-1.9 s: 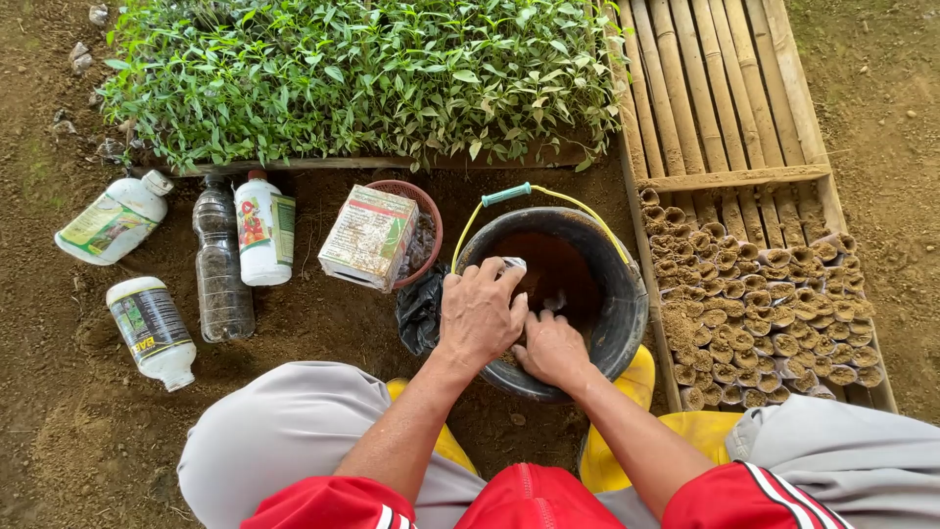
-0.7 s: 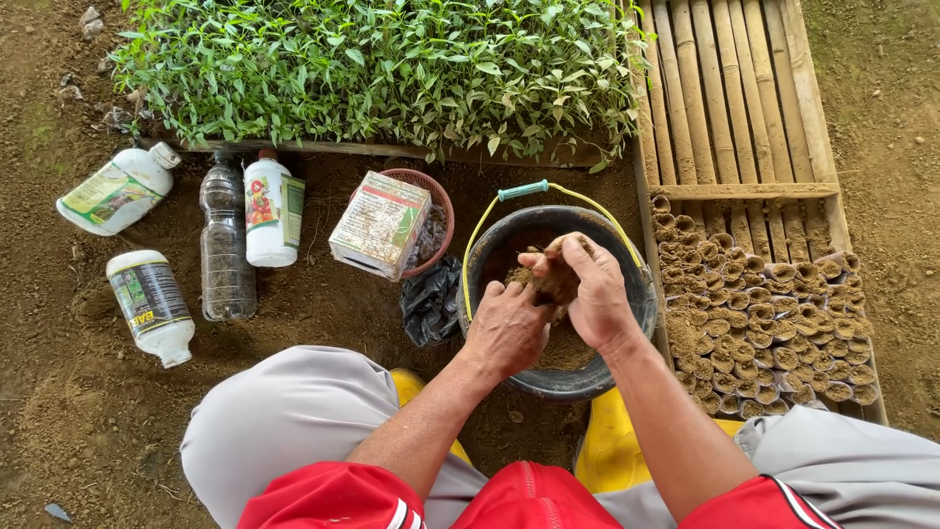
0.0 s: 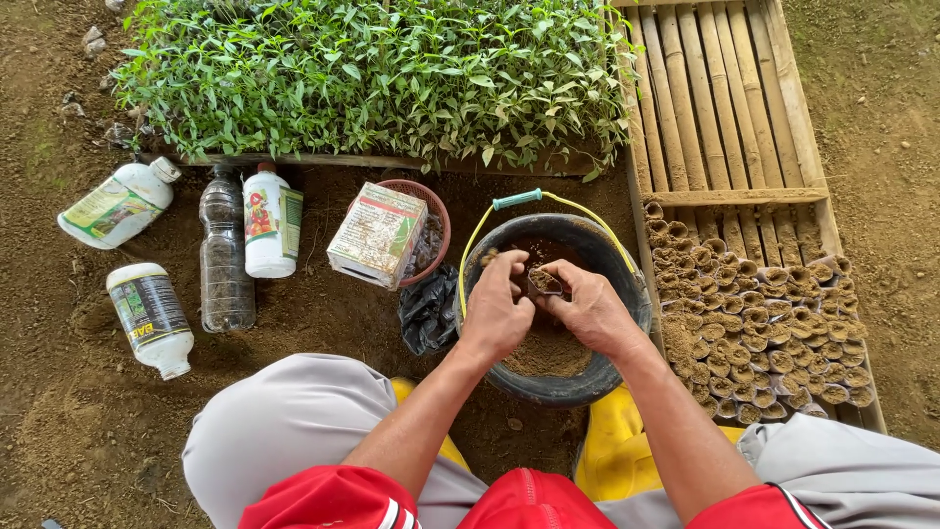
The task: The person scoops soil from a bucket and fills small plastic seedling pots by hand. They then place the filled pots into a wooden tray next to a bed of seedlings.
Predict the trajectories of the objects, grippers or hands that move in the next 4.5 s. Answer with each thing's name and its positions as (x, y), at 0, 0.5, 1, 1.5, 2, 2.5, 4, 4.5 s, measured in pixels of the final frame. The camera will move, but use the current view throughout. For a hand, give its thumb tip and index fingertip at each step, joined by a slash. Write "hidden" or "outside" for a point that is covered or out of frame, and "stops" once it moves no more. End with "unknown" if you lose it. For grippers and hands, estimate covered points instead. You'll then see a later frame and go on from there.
small clear plastic seedling pot: (542, 284) (539, 286) (533, 295) (532, 295) (532, 300) (539, 303) (534, 303) (532, 296)
left hand: (520, 304)/(524, 255) (551, 320)/(548, 285) (550, 316)/(547, 282) (550, 316)/(546, 285) (547, 324)/(546, 290) (552, 326)/(548, 296) (548, 326)/(551, 294) (552, 324)/(545, 277)
right hand: (536, 307)/(532, 282) (535, 304)/(534, 283) (582, 295)/(539, 286) (581, 289)/(557, 282) (517, 360)/(516, 346) (621, 213)/(607, 248) (584, 294)/(544, 304) (558, 293)/(546, 272)

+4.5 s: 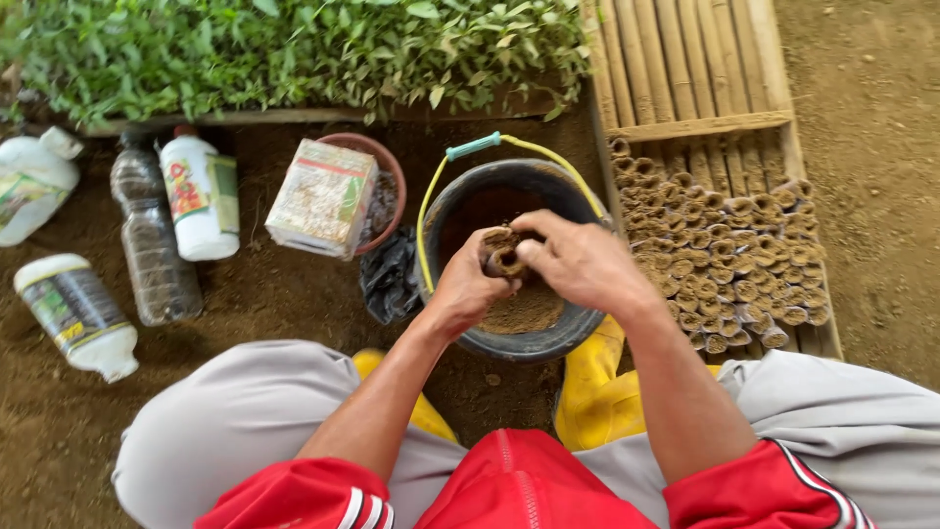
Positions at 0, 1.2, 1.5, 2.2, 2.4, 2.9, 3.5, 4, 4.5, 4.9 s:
small clear plastic seedling pot: (504, 257) (634, 133) (625, 139) (627, 137) (643, 140) stops
left hand: (526, 285)/(516, 235) (509, 283)/(506, 243) (507, 281)/(507, 244) (511, 276)/(510, 246) (512, 277)/(512, 253) (517, 296)/(514, 276) (506, 259)/(508, 262) (503, 247)/(507, 249) (507, 260)/(532, 242) (522, 253)/(521, 253)
right hand: (531, 254)/(516, 231) (648, 133)/(639, 125) (631, 134)/(631, 134) (633, 132)/(634, 138) (644, 101)/(637, 98) (558, 259)/(560, 262) (544, 262)/(541, 265) (545, 249)/(527, 241) (534, 243)/(549, 248) (548, 228)/(542, 225)

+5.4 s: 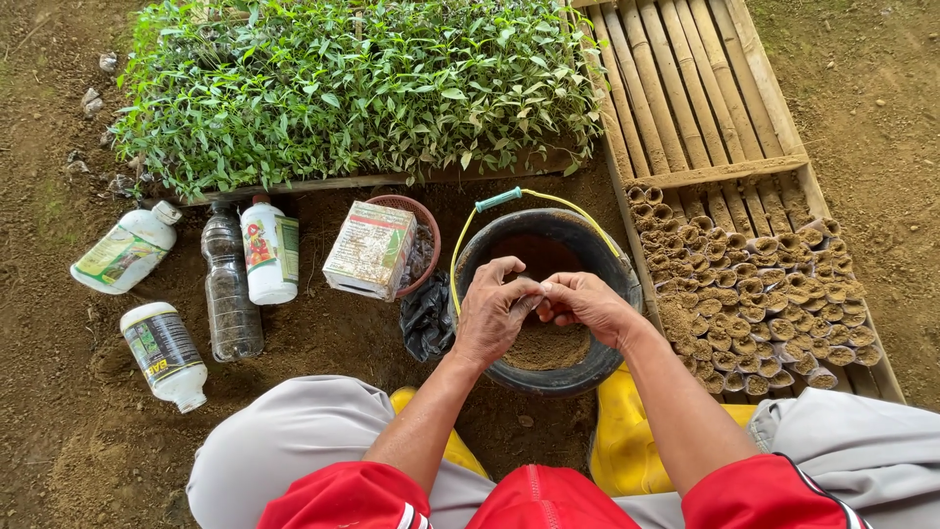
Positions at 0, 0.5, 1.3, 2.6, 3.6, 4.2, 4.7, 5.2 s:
left hand: (539, 296)/(540, 294) (535, 300)/(529, 288) (524, 311)/(531, 290) (522, 310)/(526, 303) (537, 323)/(531, 296) (544, 307)/(534, 282) (542, 303)/(537, 276) (528, 303)/(529, 273)
right hand: (542, 286)/(539, 296) (541, 273)/(536, 279) (510, 342)/(523, 335) (534, 303)/(521, 278) (509, 302)/(509, 291) (524, 290)/(526, 272) (532, 292)/(531, 291) (557, 279)/(529, 270)

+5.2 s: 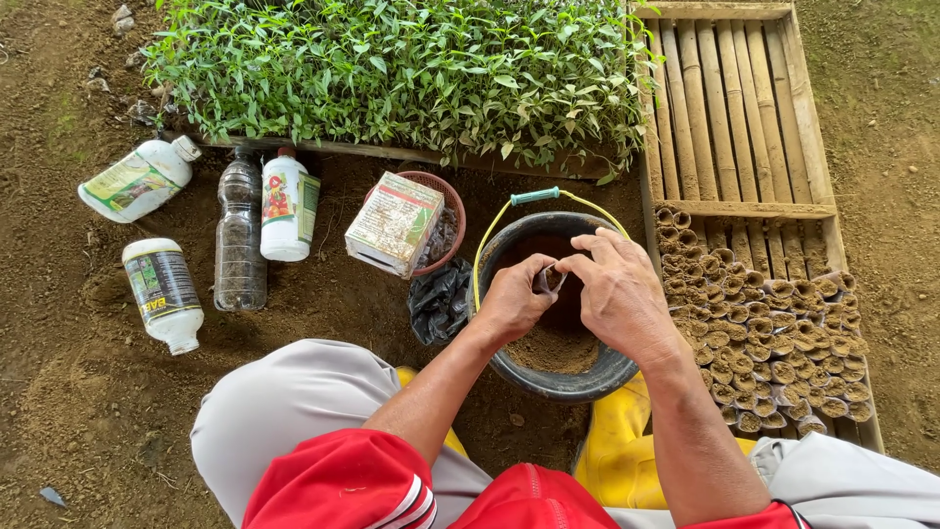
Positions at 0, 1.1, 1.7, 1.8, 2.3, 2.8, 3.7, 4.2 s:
small clear plastic seedling pot: (548, 279) (545, 285) (557, 293) (560, 295) (559, 296) (551, 278) (544, 277) (737, 192)
left hand: (555, 302)/(562, 273) (551, 306)/(555, 277) (564, 318)/(568, 289) (566, 320)/(570, 292) (569, 321)/(570, 293) (559, 305)/(559, 276) (544, 303)/(533, 248) (551, 319)/(552, 283)
right hand: (594, 284)/(566, 270) (524, 347)/(532, 336) (633, 212)/(615, 247) (620, 217)/(602, 253) (599, 232)/(593, 276) (599, 268)/(562, 271) (562, 278)/(546, 270) (734, 194)/(727, 191)

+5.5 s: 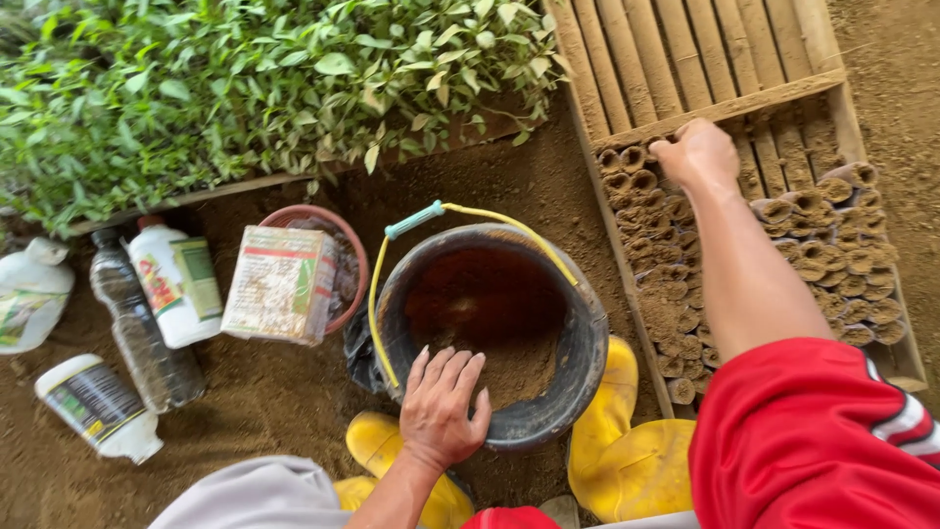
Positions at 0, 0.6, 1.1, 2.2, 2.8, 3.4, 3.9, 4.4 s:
small clear plastic seedling pot: (660, 150) (671, 176) stops
left hand: (482, 392)/(480, 354) (459, 402)/(461, 383) (379, 382)/(351, 352) (403, 421)/(371, 378) (405, 426)/(369, 383) (410, 419)/(371, 376) stops
right hand: (659, 149)/(684, 147) (482, 315)/(504, 276) (464, 410)/(466, 391) (487, 408)/(472, 380) (505, 381)/(506, 357) (476, 369)/(485, 382) (525, 353)/(497, 325) (522, 379)/(521, 368)

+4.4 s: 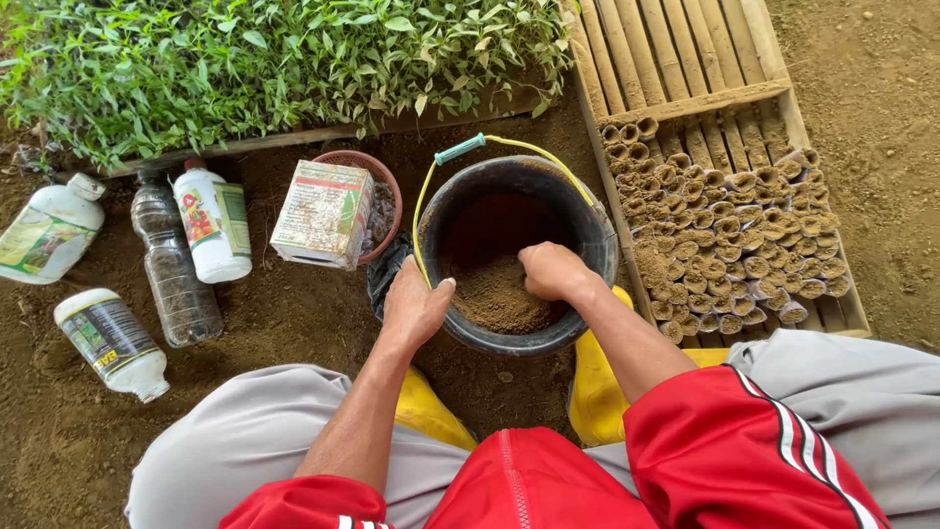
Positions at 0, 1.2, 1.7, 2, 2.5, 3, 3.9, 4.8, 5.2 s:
small clear plastic seedling pot: hidden hidden hidden (410, 268) (480, 236) (499, 248) (479, 241) stops
small clear plastic seedling pot: hidden hidden hidden hidden (461, 227) (481, 275) stops
left hand: (453, 281)/(413, 259) (392, 286)/(408, 280) (412, 286)/(415, 270) (400, 276)/(407, 280) (456, 245)/(460, 239) (476, 260)/(473, 236) (473, 252)/(480, 230) (476, 254)/(479, 235) (474, 252)/(477, 239)
right hand: (536, 277)/(532, 274) (522, 239)/(531, 251) (520, 241)/(516, 223) (524, 234)/(518, 226) (509, 233)/(498, 248) (511, 254)/(514, 258) (494, 251)/(499, 252) (500, 243)/(503, 241) (499, 242)/(502, 241)

